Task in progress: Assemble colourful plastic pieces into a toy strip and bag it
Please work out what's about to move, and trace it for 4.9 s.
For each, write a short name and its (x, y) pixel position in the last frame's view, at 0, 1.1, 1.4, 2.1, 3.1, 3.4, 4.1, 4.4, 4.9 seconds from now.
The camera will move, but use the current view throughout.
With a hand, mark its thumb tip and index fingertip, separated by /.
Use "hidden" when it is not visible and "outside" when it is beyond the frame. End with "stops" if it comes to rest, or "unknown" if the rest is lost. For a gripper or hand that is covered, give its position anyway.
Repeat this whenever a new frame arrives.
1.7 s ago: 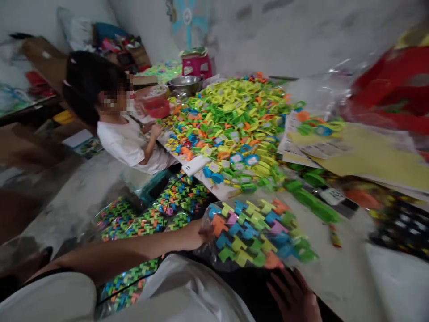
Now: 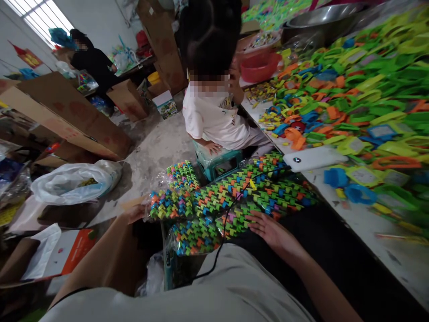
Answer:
clear bag of colourful toy strips: (171, 205) (162, 202) (165, 202) (172, 203) (176, 209) stops
left hand: (150, 210)/(151, 207) (141, 197)/(143, 194) unknown
right hand: (262, 214)/(252, 213) (256, 217)/(248, 216) (256, 218)/(249, 217) (254, 219)/(250, 218) (252, 220)/(247, 218) (251, 221)/(246, 219) (254, 219)/(247, 217) stops

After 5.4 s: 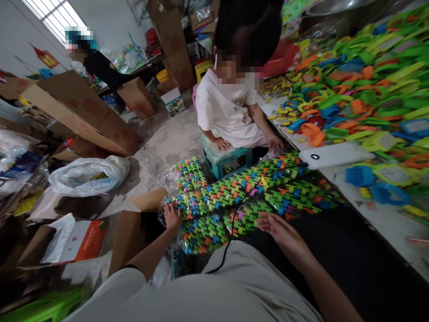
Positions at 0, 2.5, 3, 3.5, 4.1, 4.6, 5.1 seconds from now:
left hand: (179, 208)/(173, 202) (308, 195)/(317, 189) unknown

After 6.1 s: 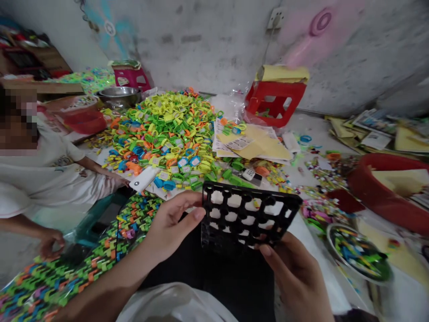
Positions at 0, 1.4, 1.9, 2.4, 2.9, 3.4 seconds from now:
black plastic grid tray: (247, 219) (228, 218) (227, 225) (237, 231) (217, 215) (229, 247)
white paper label: hidden (218, 214) (222, 229) (222, 239) (264, 277) (271, 254)
left hand: (206, 209)/(208, 201) (202, 210)/(205, 196) (211, 224)/(215, 206) (213, 217)/(215, 215) (198, 204)/(198, 200) (217, 226)/(216, 220)
right hand: (261, 243)/(262, 236) (238, 242)/(230, 231) (229, 219)/(224, 210) (233, 223)/(228, 224) (289, 275)/(288, 279) (247, 283)/(259, 255)

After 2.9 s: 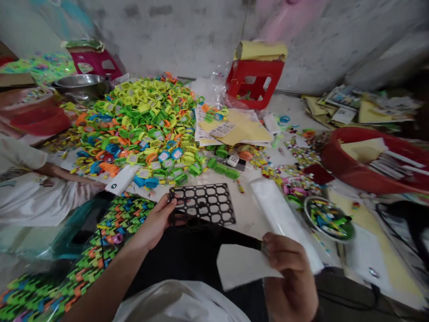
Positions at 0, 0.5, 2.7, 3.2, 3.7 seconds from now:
black plastic grid tray: (202, 207) (216, 237) hidden outside outside
white paper label: (247, 265) (255, 237) hidden hidden outside
left hand: (180, 199)/(181, 195) (202, 219)/(202, 212) (251, 273)/(249, 260) (243, 256)/(242, 249) (234, 251)/(235, 249)
right hand: (270, 259)/(268, 263) (234, 268)/(243, 241) unknown

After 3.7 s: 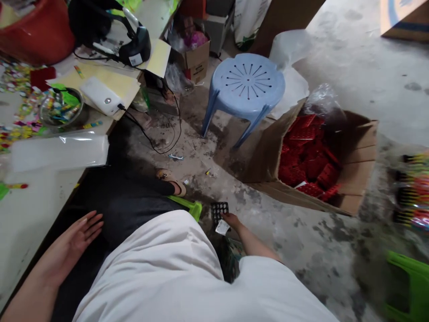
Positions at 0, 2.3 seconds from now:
left hand: (88, 218)/(96, 212) (88, 228)/(95, 222)

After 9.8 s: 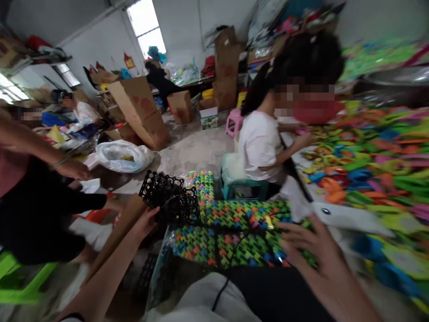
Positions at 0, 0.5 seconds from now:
white paper label: (295, 199) (264, 185)
bunch of black plastic grid trays: (170, 199) (207, 199)
left hand: (160, 209)/(159, 203) (195, 207)/(195, 201)
right hand: (276, 233)/(294, 201) (253, 218)/(271, 192)

